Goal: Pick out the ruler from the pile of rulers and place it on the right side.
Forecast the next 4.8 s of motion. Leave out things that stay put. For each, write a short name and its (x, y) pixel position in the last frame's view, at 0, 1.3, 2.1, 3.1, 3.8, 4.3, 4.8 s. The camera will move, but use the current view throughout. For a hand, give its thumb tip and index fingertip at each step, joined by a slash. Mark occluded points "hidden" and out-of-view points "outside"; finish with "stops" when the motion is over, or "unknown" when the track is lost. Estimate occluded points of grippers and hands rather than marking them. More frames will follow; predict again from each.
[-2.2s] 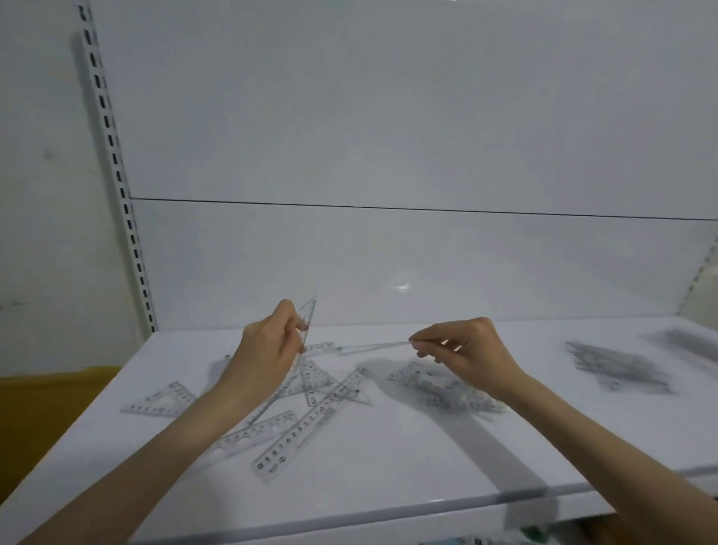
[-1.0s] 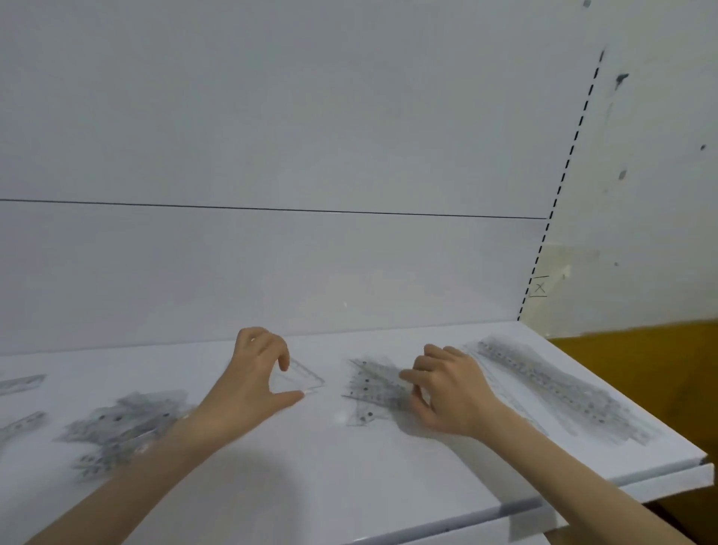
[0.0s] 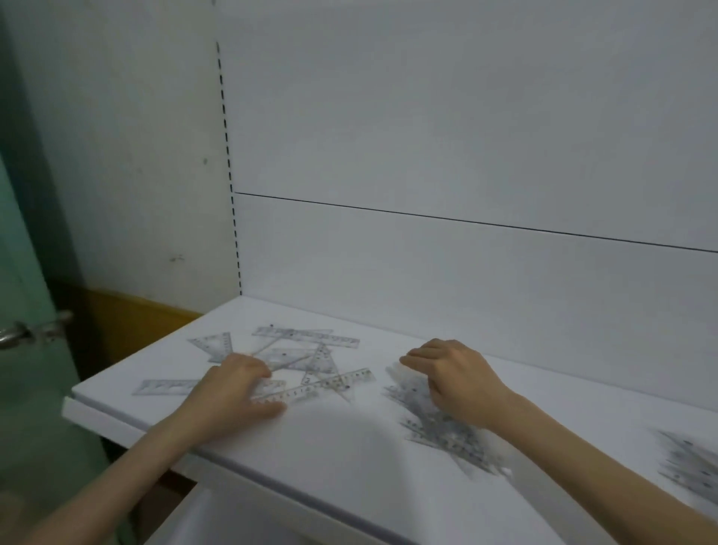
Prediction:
clear straight ruler: (309, 389) (318, 376) (399, 319) (660, 487) outside outside hidden
clear triangle ruler: (337, 385) (338, 348) (464, 369) hidden hidden hidden hidden
left hand: (295, 404)/(278, 369) (270, 357)/(266, 354) (364, 346)/(358, 333) (639, 514)/(672, 482) outside outside (330, 388)/(336, 381)
right hand: (441, 378)/(416, 374) (349, 352)/(346, 352) (486, 392)/(462, 381) outside/(715, 439) outside outside (423, 377)/(410, 361)

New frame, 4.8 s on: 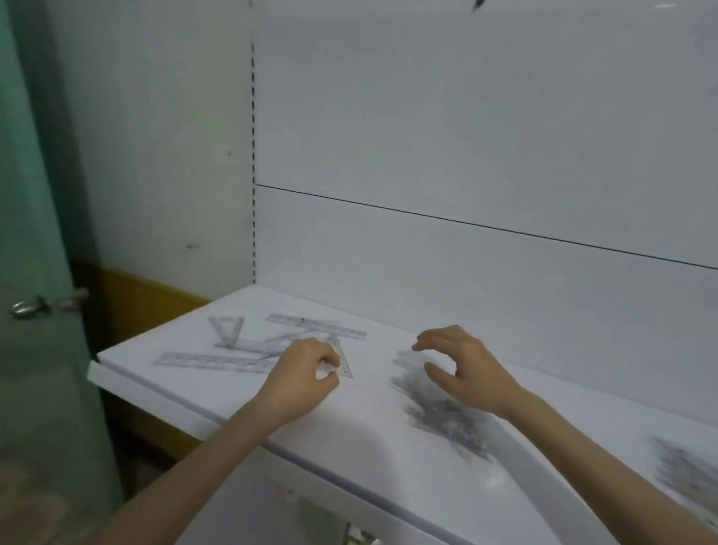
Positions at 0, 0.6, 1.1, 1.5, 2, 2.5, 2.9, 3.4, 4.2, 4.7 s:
clear triangle ruler: (227, 328) (232, 336) (230, 341) (235, 348) (259, 302) (340, 345) (497, 369) (603, 387) (692, 471) (699, 483)
clear triangle ruler: hidden hidden (265, 333) (296, 321) (305, 299) (392, 375) (557, 478) outside hidden hidden
left hand: (336, 370)/(342, 364) (226, 328)/(234, 313) (217, 327)/(232, 315) (228, 351)/(256, 335) (233, 308)/(242, 294) (343, 319)/(342, 330) (497, 352)/(504, 355) (604, 401)/(622, 399) (714, 500)/outside (573, 435)/(581, 398)
right hand: (425, 365)/(413, 351) (255, 354)/(262, 331) (251, 343)/(265, 350) (313, 312)/(302, 308) (310, 302)/(303, 297) (421, 354)/(406, 348) (613, 468)/(594, 449) outside outside outside

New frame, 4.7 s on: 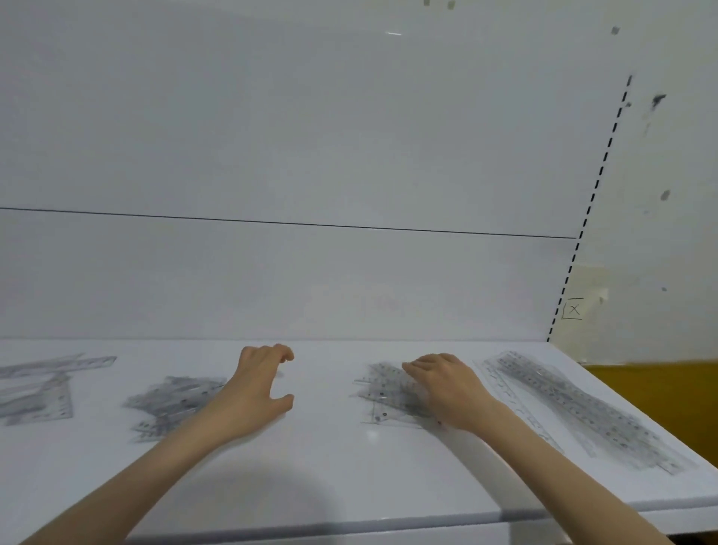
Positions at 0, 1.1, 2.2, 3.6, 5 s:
clear triangle ruler: (48, 401) (21, 408) outside (392, 386) hidden
clear straight ruler: hidden outside outside (200, 386) (603, 397)
left hand: (293, 390)/(295, 356) outside outside (246, 401)/(250, 372) (451, 403)/(457, 379)
right hand: (428, 383)/(405, 364) outside/(27, 410) outside (420, 400)/(398, 378) (588, 413)/(592, 411)

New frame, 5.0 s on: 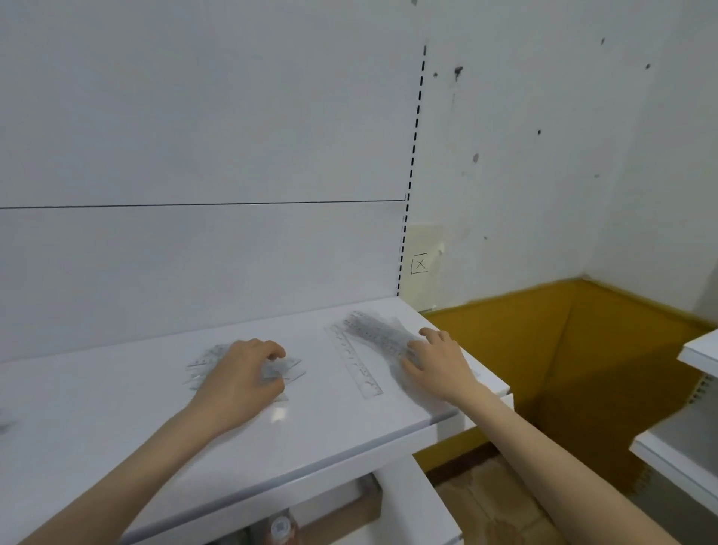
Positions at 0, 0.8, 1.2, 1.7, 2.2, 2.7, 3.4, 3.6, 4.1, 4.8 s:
clear straight ruler: outside outside outside outside outside outside outside outside outside (31, 412)
left hand: (277, 375)/(284, 349) outside outside outside outside unknown
right hand: (405, 353)/(412, 351) (19, 395)/(1, 361) outside outside outside outside outside outside outside (45, 458)/(10, 390)

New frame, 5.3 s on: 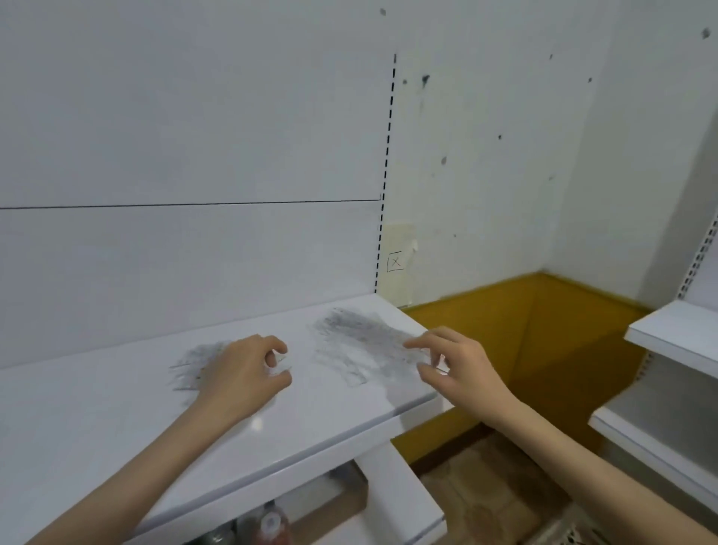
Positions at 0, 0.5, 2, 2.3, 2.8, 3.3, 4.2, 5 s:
clear straight ruler: (387, 354) (373, 331) hidden hidden hidden hidden hidden hidden
clear straight ruler: hidden hidden outside outside outside outside (323, 377) (351, 349)
clear triangle ruler: hidden hidden hidden hidden hidden outside (98, 432) (179, 400)
left hand: (286, 372)/(288, 351) (257, 365)/(257, 353) outside unknown
right hand: (416, 363)/(400, 345) (376, 339)/(382, 340) outside outside outside outside (337, 395)/(332, 368) (337, 350)/(340, 350)

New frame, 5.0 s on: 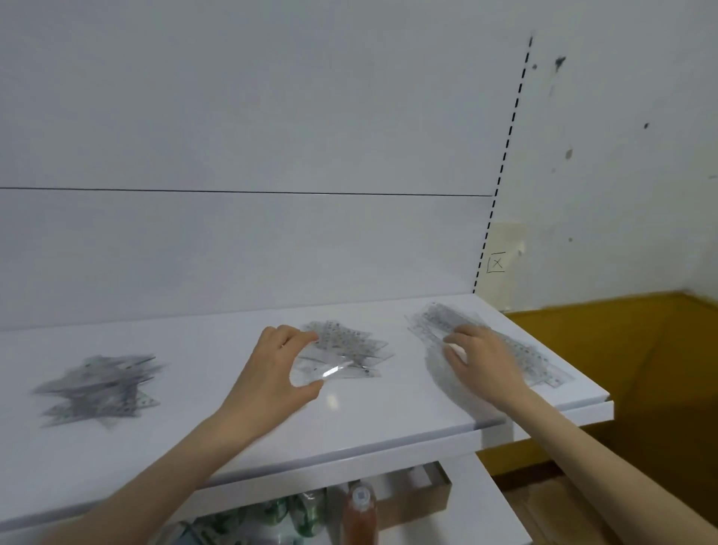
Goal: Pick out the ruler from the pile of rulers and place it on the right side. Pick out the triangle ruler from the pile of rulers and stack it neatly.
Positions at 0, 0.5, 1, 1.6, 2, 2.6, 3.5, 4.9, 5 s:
clear triangle ruler: (319, 365) (277, 379) (104, 367) hidden hidden hidden hidden hidden hidden
clear triangle ruler: outside outside outside outside outside outside (114, 365) hidden hidden
left hand: (321, 382)/(319, 342) (290, 380)/(283, 341) outside outside outside outside outside (26, 361)/(38, 353) (23, 346)/(38, 335)
right hand: (443, 345)/(443, 346) (306, 374)/(291, 372) (135, 357)/(131, 358) outside outside outside (80, 376)/(99, 356) (107, 355)/(116, 349) (91, 357)/(107, 348)

